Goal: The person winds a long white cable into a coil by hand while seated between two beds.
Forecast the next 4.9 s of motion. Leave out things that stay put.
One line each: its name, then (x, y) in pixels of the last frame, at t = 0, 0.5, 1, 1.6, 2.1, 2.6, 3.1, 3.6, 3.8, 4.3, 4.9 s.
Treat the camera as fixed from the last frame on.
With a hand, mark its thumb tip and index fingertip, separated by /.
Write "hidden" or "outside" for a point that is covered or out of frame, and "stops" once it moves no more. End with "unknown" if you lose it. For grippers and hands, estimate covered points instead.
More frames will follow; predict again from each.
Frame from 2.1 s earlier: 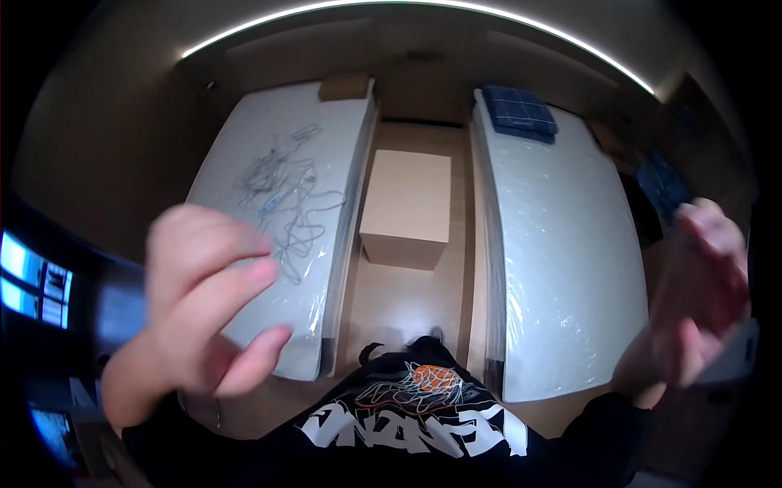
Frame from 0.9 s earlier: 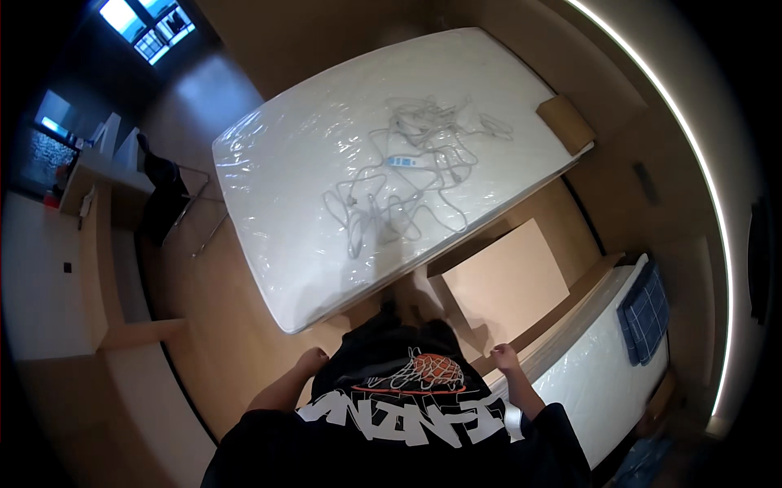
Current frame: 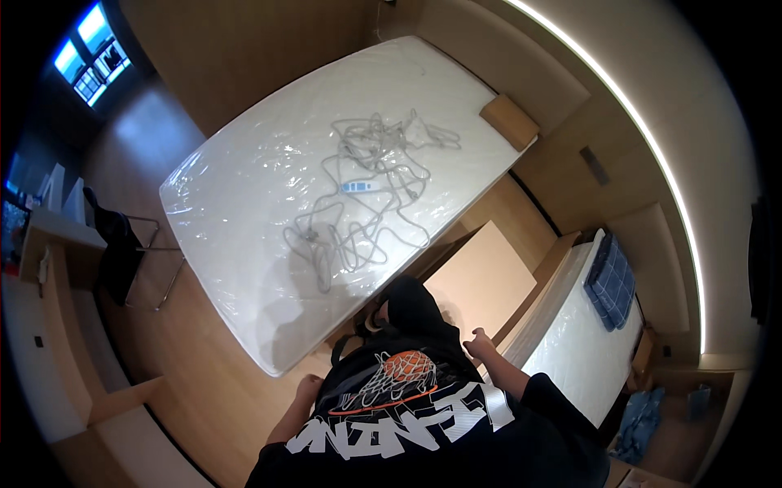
white power strip with long cable: (354, 213) (354, 213) (354, 213) (354, 213) (354, 213) (354, 213) (354, 213) (350, 208) (350, 203) (404, 176) (677, 375)
tangled bunch of white power strips: (376, 143) (376, 143) (376, 143) (376, 143) (376, 143) (376, 143) (376, 143) (365, 169) (377, 185) (419, 185) (660, 374)
left hand: (321, 381)/(318, 382) (308, 376)/(305, 382) (361, 351)/(354, 355) (359, 373)/(355, 377) (346, 356)/(342, 360) (337, 339)/(323, 342) (316, 268)/(294, 281) (367, 222)/(355, 240) (348, 223)/(364, 226) (393, 194)/(413, 204) (660, 392)/(650, 399)
right hand: (465, 343)/(475, 333) (452, 314)/(456, 315) (696, 374)/(698, 366) (703, 360)/(703, 363) (474, 254)/(476, 241) (464, 204)/(474, 186) (388, 132)/(402, 117) (370, 200)/(378, 200) (358, 223)/(365, 221) (402, 200)/(409, 201) (649, 403)/(655, 410)

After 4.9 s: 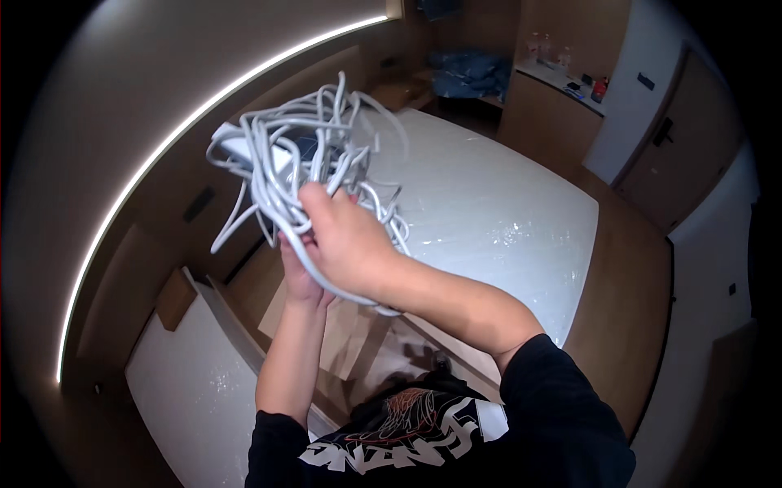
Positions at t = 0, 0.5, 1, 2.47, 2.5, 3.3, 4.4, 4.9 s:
white power strip with long cable: (281, 165) (412, 225) (453, 270) (416, 256) stops
tangled bunch of white power strips: (324, 152) (444, 217) (465, 252) stops
light wooden nightstand: (336, 342) (336, 342) (336, 342) (336, 342) (336, 342) (336, 342) (269, 250) (270, 287)
left hand: (275, 228)/(323, 196) (417, 229)/(407, 226) (439, 227)/(435, 223) (325, 374)/(316, 376) (322, 371)/(314, 375) (337, 379)/(328, 381) (283, 282)/(272, 279) (274, 305)/(265, 305)
right hand: (298, 236)/(313, 209) (436, 228)/(442, 218) (472, 309)/(471, 314) (479, 337)/(481, 338) (481, 342)/(483, 345) (481, 301)/(480, 298) (385, 283)/(389, 285) (373, 292)/(377, 295)

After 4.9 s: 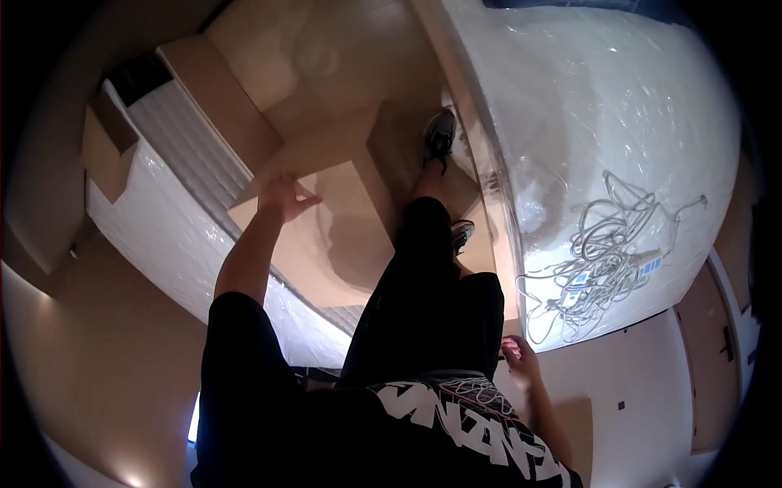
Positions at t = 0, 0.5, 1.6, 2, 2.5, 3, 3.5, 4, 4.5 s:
light wooden nightstand: (324, 226) (291, 182) (448, 281) stops
left hand: (318, 202)/(291, 176) (305, 184)/(281, 170) (388, 213)/(411, 190) (468, 162)/(469, 147) (460, 242)/(474, 238) (457, 233)/(488, 224) (451, 255)/(494, 232) (441, 259)/(477, 231) (460, 234)/(483, 219)
right hand: (504, 348)/(505, 340) (513, 284)/(520, 278) (465, 315)/(475, 312) (502, 281)/(509, 270) (533, 266)/(542, 251) (515, 289)/(525, 276) (517, 285)/(528, 271) (516, 282)/(527, 268) (519, 276)/(530, 262)

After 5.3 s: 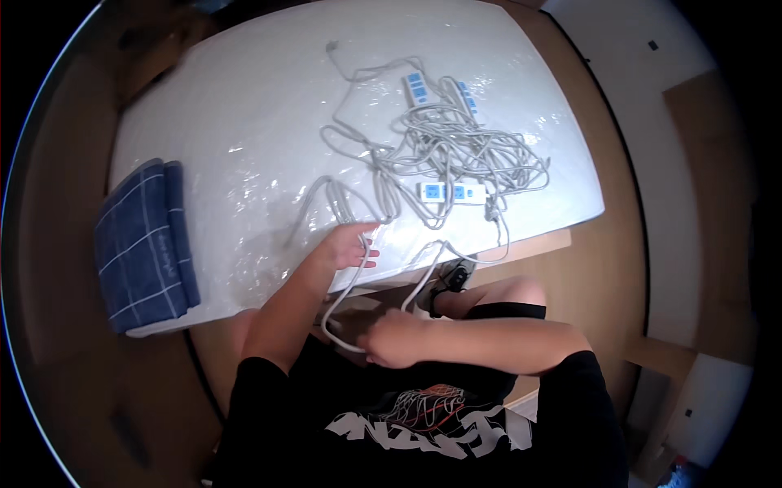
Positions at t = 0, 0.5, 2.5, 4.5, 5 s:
white power strip with long cable: (385, 220) (370, 195) (643, 197) (578, 105) (255, 34)
left hand: (375, 222)/(367, 229) (338, 207)/(337, 212) (419, 276)/(402, 234) (637, 221)/(577, 115) unknown
right hand: (374, 348)/(376, 337) (457, 168)/(460, 153) unknown

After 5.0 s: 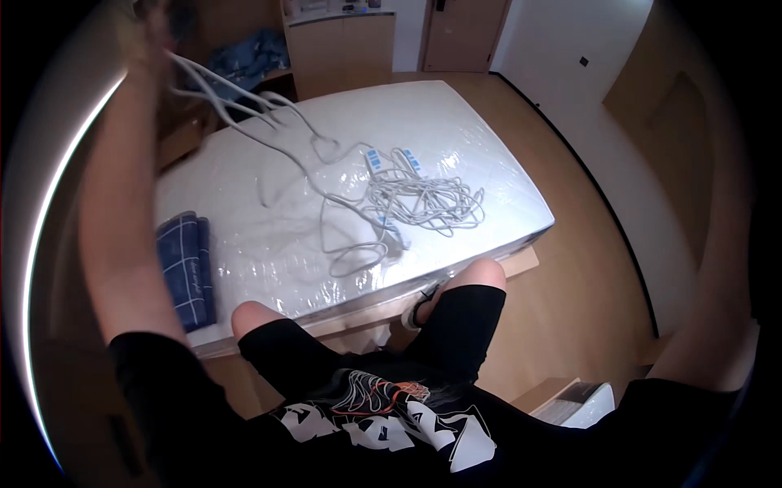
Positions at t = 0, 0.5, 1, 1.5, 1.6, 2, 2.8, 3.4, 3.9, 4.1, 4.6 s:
white power strip with long cable: (269, 128) (158, 216) (316, 283) (282, 109) (281, 100) (305, 240) (296, 243) (293, 251) (293, 244) (292, 245) (310, 261)

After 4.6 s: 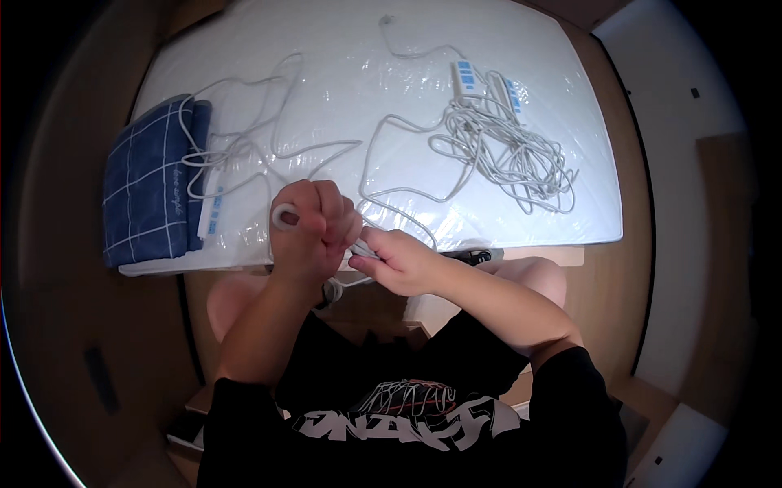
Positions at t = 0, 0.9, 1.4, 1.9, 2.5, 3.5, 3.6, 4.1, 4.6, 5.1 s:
white power strip with long cable: (352, 244) (352, 220) (349, 225) (346, 249) (365, 223) (370, 220) (375, 220) (403, 224) (402, 232) (394, 231)
left hand: (299, 218)/(310, 228) (329, 199)/(347, 187) (339, 211)/(343, 202) (319, 208)/(324, 252) (375, 218)/(383, 224) (373, 199)/(370, 189) (385, 209)/(374, 203) (402, 266)/(400, 252) (393, 262)/(382, 276) (392, 260)/(378, 281)
right hand: (352, 263)/(367, 254) (370, 257)/(376, 257) (364, 260)/(370, 262) (359, 284)/(356, 283) (367, 256)/(363, 248) (395, 252)/(399, 236) (398, 250)/(403, 229) (419, 234)/(422, 187) (435, 215)/(439, 197) (411, 229)/(420, 206)

